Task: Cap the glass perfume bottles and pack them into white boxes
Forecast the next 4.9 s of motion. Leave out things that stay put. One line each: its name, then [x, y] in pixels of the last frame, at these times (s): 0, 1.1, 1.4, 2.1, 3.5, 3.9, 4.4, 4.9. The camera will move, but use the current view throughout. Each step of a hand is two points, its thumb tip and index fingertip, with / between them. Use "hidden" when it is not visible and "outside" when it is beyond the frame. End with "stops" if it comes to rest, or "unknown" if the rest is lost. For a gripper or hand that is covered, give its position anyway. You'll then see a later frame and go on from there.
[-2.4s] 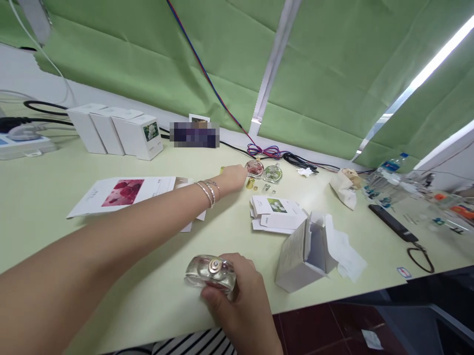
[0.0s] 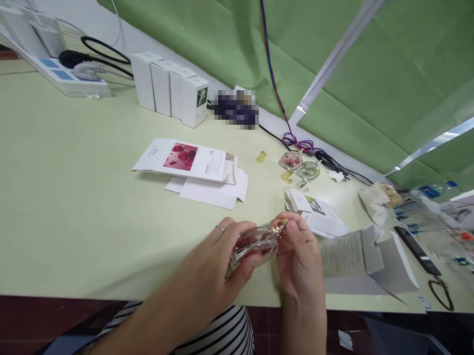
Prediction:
clear glass perfume bottle: [253, 245] [247, 251] [245, 252] [250, 252] [251, 254] [250, 253] stops
small gold spray nozzle: [280, 228] [272, 235] [268, 245] [267, 247] [268, 249] [267, 249] [265, 244] [258, 239]
gold perfume cap: [261, 157] [261, 157] [261, 157] [261, 157] [261, 157] [261, 157] [261, 157] [266, 176]
left hand: [251, 250]/[257, 233] [245, 252]/[246, 241] [244, 256]/[246, 247] [240, 254]/[249, 246] [239, 254]/[249, 243] [239, 254]/[249, 245] [276, 200]/[266, 151] [272, 165]/[270, 157]
right hand: [289, 219]/[283, 217] [268, 250]/[277, 228] [271, 253]/[275, 245] [256, 265]/[277, 241] [257, 270]/[271, 248] [255, 269]/[273, 242] [247, 261]/[248, 241] [246, 260]/[248, 240]

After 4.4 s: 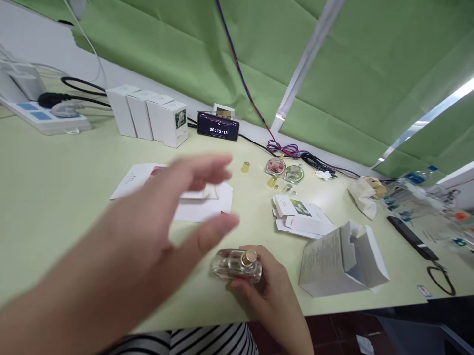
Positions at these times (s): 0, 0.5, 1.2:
gold perfume cap: [245, 168] [246, 192] [249, 253]
left hand: [235, 218]/[229, 171] [257, 175]/[255, 168] [250, 260]/[275, 253]

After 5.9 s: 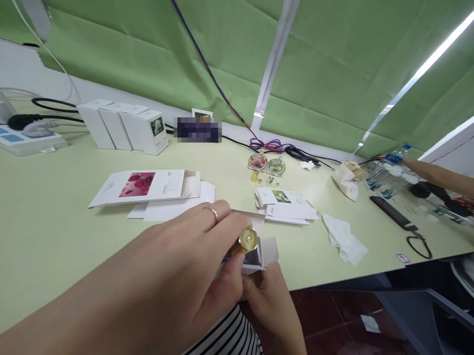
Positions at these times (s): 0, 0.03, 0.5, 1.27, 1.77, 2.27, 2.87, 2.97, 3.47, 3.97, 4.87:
clear glass perfume bottle: [239, 251] [239, 251] hidden hidden [237, 254] [221, 251] hidden hidden hidden hidden hidden
gold perfume cap: [248, 239] [248, 239] [246, 246] [249, 250] [231, 246] [230, 247] [230, 238] [229, 239] hidden hidden hidden
white perfume box with printed text: [252, 259] [252, 258] [252, 262] [243, 256] [241, 260] [230, 255] [230, 251] [229, 251] [232, 254] [224, 255] [223, 253]
right hand: [232, 271]/[230, 245] [232, 270]/[230, 245] [233, 274]/[230, 248] [237, 275]/[230, 247] [239, 273]/[230, 257] [236, 272]/[254, 233] [245, 271]/[258, 255] [254, 266]/[288, 255] [256, 264]/[249, 270] [257, 261]/[249, 256] [258, 260]/[246, 257]

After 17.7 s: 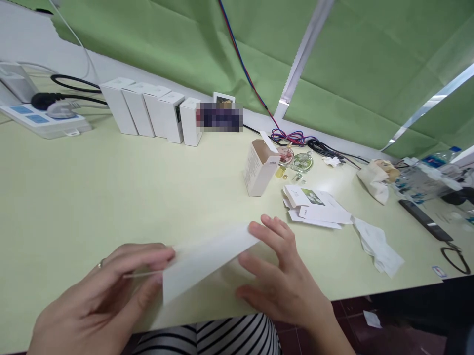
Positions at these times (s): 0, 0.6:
plain white cardboard insert: [204, 260] [216, 222]
right hand: [245, 276]/[236, 260] [244, 259]/[236, 228]

